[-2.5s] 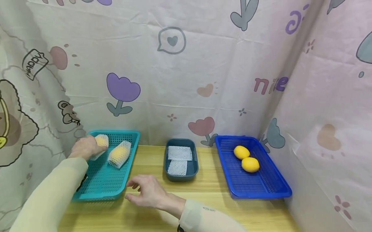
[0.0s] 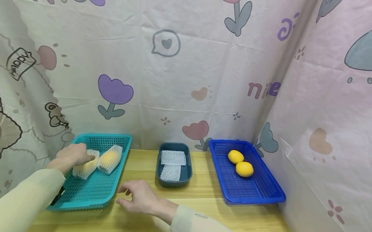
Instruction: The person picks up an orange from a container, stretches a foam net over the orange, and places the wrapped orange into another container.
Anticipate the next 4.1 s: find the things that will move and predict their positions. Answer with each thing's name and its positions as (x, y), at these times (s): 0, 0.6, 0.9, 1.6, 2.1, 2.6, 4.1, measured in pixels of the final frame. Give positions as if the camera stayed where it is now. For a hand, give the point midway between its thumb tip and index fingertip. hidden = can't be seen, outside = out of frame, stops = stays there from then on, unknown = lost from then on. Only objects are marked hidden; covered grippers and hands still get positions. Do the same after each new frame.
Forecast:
right hand: (111, 199) (124, 191) (127, 190) (143, 179) (162, 169) (177, 163) (221, 150)

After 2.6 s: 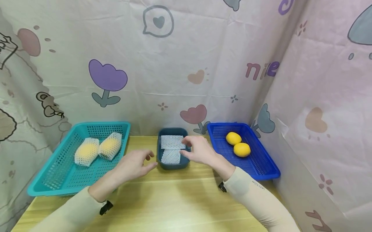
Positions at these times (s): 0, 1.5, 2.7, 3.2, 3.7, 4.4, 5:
left hand: (150, 163) (197, 179) (222, 182) stops
right hand: (177, 149) (220, 135) (229, 137) (228, 139) (227, 140) (223, 143) (222, 140)

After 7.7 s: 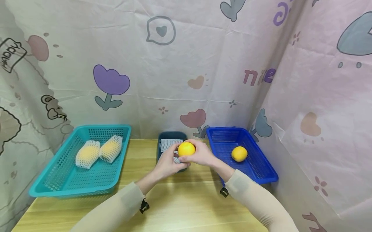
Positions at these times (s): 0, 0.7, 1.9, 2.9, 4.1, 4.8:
yellow-orange citrus fruit: (187, 151) (176, 167) (169, 182) (170, 183) stops
left hand: (183, 155) (173, 171) (166, 186) (160, 180) (164, 156) (174, 157)
right hand: (177, 153) (167, 168) (163, 185) stops

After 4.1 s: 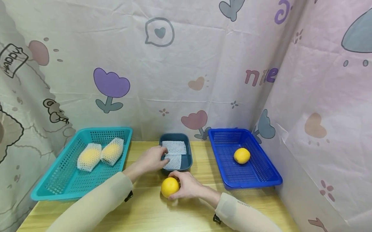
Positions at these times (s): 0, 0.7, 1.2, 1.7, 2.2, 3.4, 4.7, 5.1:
white foam net sleeve: (173, 162) (173, 162) (176, 161) (177, 161) (177, 162) (174, 161) (173, 150) (173, 150)
left hand: (164, 158) (175, 159) (175, 163) (171, 164) (170, 166) (169, 162) (167, 153) (168, 154)
right hand: (164, 191) (164, 191) (164, 190) (164, 191) (164, 191) (164, 191) (166, 189) (170, 177)

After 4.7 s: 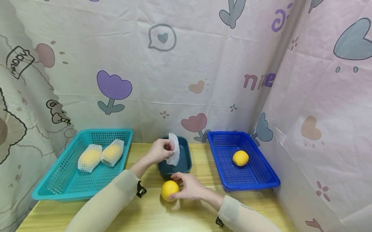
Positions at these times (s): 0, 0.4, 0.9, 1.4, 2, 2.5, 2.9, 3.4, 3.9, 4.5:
white foam net sleeve: (174, 150) (174, 150) (177, 150) (179, 156) (179, 154) (177, 158) (178, 161) (175, 167) (172, 175) (170, 184)
left hand: (168, 153) (168, 154) (170, 156) (170, 164) (171, 157) (172, 159) (168, 157) (164, 159) (161, 169) (160, 178)
right hand: (166, 189) (170, 178) (175, 162) (183, 152) (179, 150) (176, 154) (175, 156) (177, 159) (174, 167) (172, 175)

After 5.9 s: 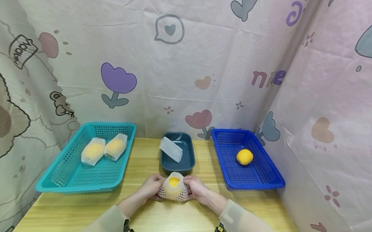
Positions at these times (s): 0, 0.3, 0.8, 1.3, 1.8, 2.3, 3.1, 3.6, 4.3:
yellow-orange citrus fruit: (173, 187) (173, 187) (174, 188) (173, 183) (170, 183) (170, 181) (169, 179) (171, 176) (174, 172)
white foam net sleeve: (173, 188) (173, 188) (174, 187) (172, 182) (170, 182) (169, 179) (169, 179) (171, 176) (174, 174)
left hand: (160, 183) (160, 184) (163, 184) (163, 179) (162, 176) (162, 178) (160, 177) (158, 169) (161, 170)

